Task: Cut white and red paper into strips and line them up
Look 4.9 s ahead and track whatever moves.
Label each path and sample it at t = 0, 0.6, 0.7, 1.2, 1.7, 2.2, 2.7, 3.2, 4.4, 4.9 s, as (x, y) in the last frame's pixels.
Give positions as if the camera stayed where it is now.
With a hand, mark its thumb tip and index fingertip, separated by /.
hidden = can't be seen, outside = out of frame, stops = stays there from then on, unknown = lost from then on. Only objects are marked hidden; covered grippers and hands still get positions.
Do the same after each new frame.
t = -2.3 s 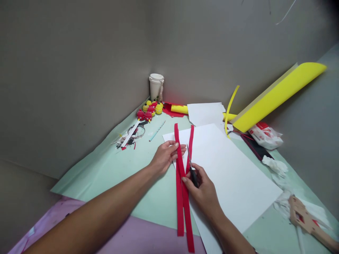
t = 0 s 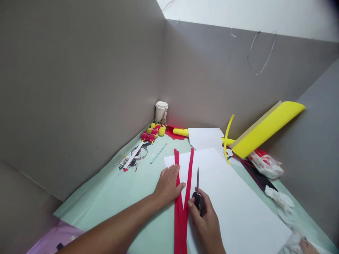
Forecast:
black-handled scissors: (198, 195) (187, 200) (187, 202) (201, 202) (195, 205) (199, 204) (211, 197) (216, 197) (215, 188) (209, 192)
red paper strip: (180, 202) (178, 206) (178, 205) (176, 211) (174, 214) (178, 214) (180, 216) (182, 208) (183, 204) (184, 204)
red paper strip: (176, 204) (176, 207) (175, 206) (174, 211) (172, 214) (174, 213) (176, 215) (179, 209) (180, 205) (179, 205)
red paper strip: (188, 190) (186, 189) (186, 189) (183, 203) (179, 208) (182, 208) (185, 212) (189, 207) (187, 206) (187, 205)
left hand: (183, 183)/(180, 167) (185, 184)/(184, 170) (185, 184)/(184, 170) (192, 192)/(188, 171) (191, 187)/(188, 173) (192, 189)/(186, 172) (196, 192)/(188, 173) (191, 185)/(187, 171) (185, 218)/(185, 199) (185, 217)/(186, 199)
right hand: (193, 200)/(196, 190) (187, 211)/(189, 189) (187, 214)/(189, 190) (196, 200)/(196, 191) (191, 204)/(190, 193) (192, 202)/(195, 193) (200, 198)/(205, 189) (202, 199)/(207, 189) (211, 197)/(218, 185) (207, 200)/(207, 190)

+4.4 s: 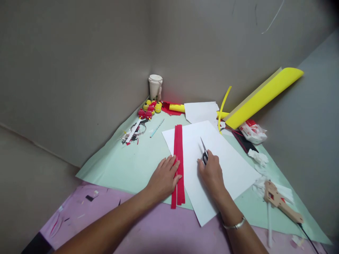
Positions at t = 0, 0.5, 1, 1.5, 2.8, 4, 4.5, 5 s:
left hand: (180, 175)/(180, 162) (180, 174)/(180, 162) (180, 172)/(179, 160) (181, 179)/(180, 162) (181, 212)/(183, 186) (184, 219)/(187, 189) (183, 216)/(186, 189) (182, 216)/(185, 190)
right hand: (201, 159)/(207, 150) (197, 162)/(198, 155) (182, 157)/(175, 151) (183, 158)/(177, 151) (183, 157)/(178, 151) (183, 157)/(177, 152) (179, 161)/(175, 154) (180, 160)/(175, 154)

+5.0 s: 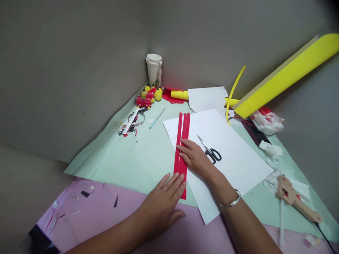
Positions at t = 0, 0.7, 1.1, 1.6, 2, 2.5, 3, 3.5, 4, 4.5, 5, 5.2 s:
left hand: (184, 213)/(188, 185) (183, 222)/(189, 197) (181, 218)/(188, 196) (179, 217)/(188, 196) (180, 217)/(187, 195) (179, 229)/(190, 208) (176, 222)/(185, 201) (176, 224)/(187, 203) (182, 226)/(187, 202) stops

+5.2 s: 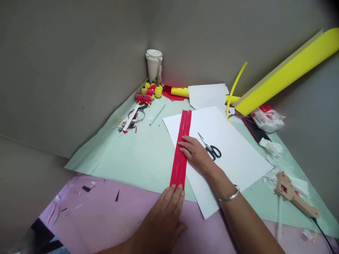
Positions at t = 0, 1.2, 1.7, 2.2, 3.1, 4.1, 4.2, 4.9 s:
left hand: (181, 221)/(186, 194) (180, 219)/(186, 194) (181, 220)/(186, 194) (182, 220)/(186, 194) (179, 219)/(185, 195) (185, 141)/(187, 135) (188, 137)/(187, 130) (190, 136)/(189, 136)

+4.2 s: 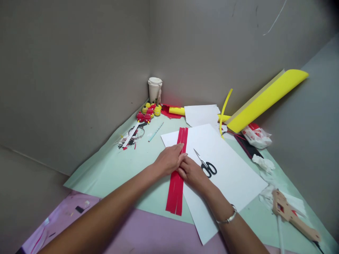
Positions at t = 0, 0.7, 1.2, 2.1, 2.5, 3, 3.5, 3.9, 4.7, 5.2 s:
left hand: (185, 154)/(185, 147) (188, 153)/(187, 153) (187, 152)/(187, 152) (179, 140)/(183, 139) (185, 149)/(188, 150) (182, 150)/(187, 146) (180, 143)/(184, 137) (175, 135)/(177, 125) (180, 146)/(182, 140) (180, 147)/(184, 140)

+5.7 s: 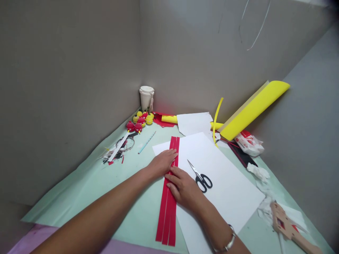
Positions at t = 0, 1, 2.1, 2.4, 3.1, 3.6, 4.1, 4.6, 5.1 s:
left hand: (173, 160)/(179, 155) (173, 163)/(179, 157) (173, 164)/(178, 157) (178, 159)/(177, 158) (180, 152)/(180, 150) (181, 152)/(180, 150) (181, 152)/(180, 151) (180, 151)/(182, 147) (180, 152)/(180, 145)

